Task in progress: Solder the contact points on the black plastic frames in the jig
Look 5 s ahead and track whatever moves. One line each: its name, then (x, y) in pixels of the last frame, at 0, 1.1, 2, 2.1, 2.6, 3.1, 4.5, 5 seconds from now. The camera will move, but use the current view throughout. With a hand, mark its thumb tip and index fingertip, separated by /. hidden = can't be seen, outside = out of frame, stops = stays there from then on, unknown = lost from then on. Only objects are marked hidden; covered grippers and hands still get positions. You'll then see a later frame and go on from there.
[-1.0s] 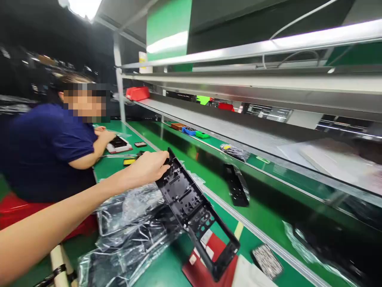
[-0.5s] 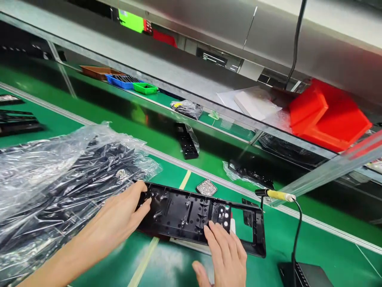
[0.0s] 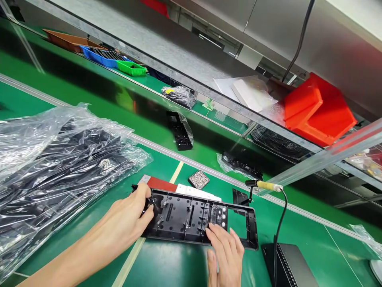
left hand: (151, 203)/(144, 206) (152, 204)/(146, 205) (146, 205)/(146, 206) (146, 205)/(146, 206) (147, 206)/(148, 206) (149, 204)/(146, 206) (144, 204)/(139, 205) (138, 205)/(137, 207)
right hand: (213, 249)/(206, 231) (214, 245)/(205, 231) (211, 245)/(203, 232) (211, 245)/(203, 231) (210, 244)/(202, 231) (212, 248)/(203, 233) (204, 250)/(199, 233) unknown

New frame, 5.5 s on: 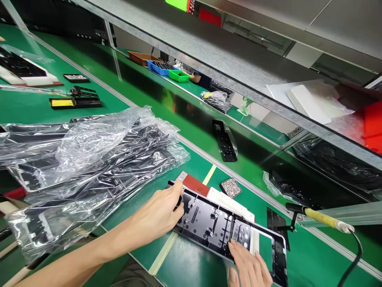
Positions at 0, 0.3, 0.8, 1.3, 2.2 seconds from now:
black plastic frame: (226, 231) (222, 231) (220, 229) (216, 227) (211, 224)
left hand: (180, 200)/(178, 201) (179, 200)/(175, 199) (174, 200)/(173, 198) (167, 201)/(167, 204) (159, 202)/(161, 206)
right hand: (233, 266)/(228, 244) (233, 268)/(227, 245) (235, 267)/(225, 248) (238, 265)/(224, 248) (198, 248)/(206, 212)

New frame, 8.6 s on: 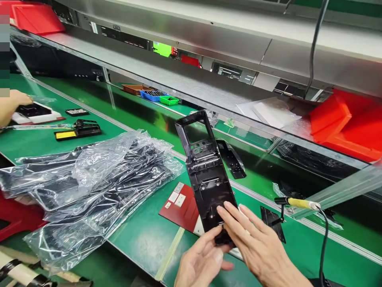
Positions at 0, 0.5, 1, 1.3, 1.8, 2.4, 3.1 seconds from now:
black plastic frame: (208, 175) (214, 211) (220, 216) (216, 212) (212, 211) (209, 214) (208, 214)
left hand: (222, 250)/(224, 228) (177, 209)/(186, 198) (185, 203)/(189, 203) (187, 204)/(189, 207) (184, 206)/(187, 207) (182, 208)/(185, 210) (177, 210)/(181, 208)
right hand: (235, 236)/(220, 219) (262, 240)/(247, 234) (259, 230)/(252, 234) (256, 222)/(247, 226) (254, 218)/(242, 221) (254, 225)/(242, 226) (253, 226)/(235, 214)

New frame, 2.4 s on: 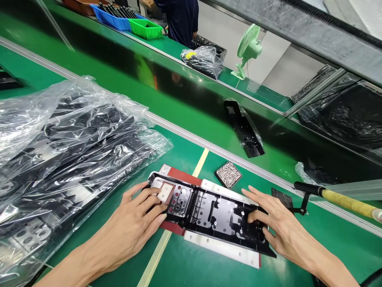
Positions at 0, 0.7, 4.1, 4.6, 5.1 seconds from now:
black plastic frame: (207, 213) (205, 213) (196, 233) (197, 258) outside
red and white jig: (206, 223) (206, 223) (198, 238) (199, 255) outside
left hand: (164, 213)/(170, 211) (157, 213)/(165, 207) (217, 214)/(217, 197) (210, 232)/(212, 208) (181, 264)/(182, 231)
right hand: (269, 226)/(251, 225) (268, 227)/(243, 210) unknown

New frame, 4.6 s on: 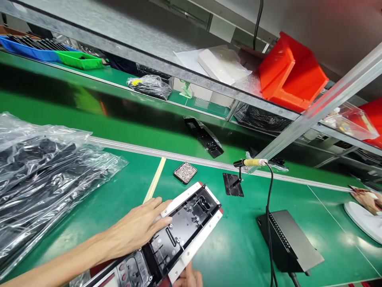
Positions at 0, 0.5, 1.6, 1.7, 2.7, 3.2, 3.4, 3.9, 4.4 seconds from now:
black plastic frame: (162, 246) outside (146, 217) (147, 216) (141, 211) (135, 211) stops
red and white jig: (170, 251) outside (140, 235) stops
yellow-handled soldering iron: (252, 163) (252, 163) (252, 163) (252, 163) (222, 179) (191, 197) (171, 194) stops
left hand: (169, 218)/(173, 203) (144, 252)/(146, 232) (136, 252)/(130, 215) (153, 252)/(149, 204) (165, 247)/(157, 202) (161, 242)/(156, 203) (160, 240)/(156, 203) (158, 238)/(156, 204) (158, 238)/(155, 205)

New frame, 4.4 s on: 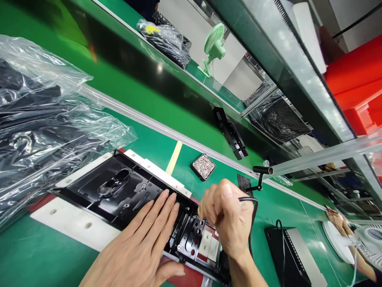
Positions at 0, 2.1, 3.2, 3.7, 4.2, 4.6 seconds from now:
black plastic frame: (150, 212) hidden (157, 219) (154, 213) stops
yellow-handled soldering iron: (216, 207) (228, 211) (217, 212) (219, 208) (214, 212) (210, 213)
right hand: (222, 184)/(218, 215) (218, 198)/(215, 227) (208, 189)/(211, 216) (213, 185)/(213, 213) (218, 182)/(219, 213) (220, 181)/(219, 214)

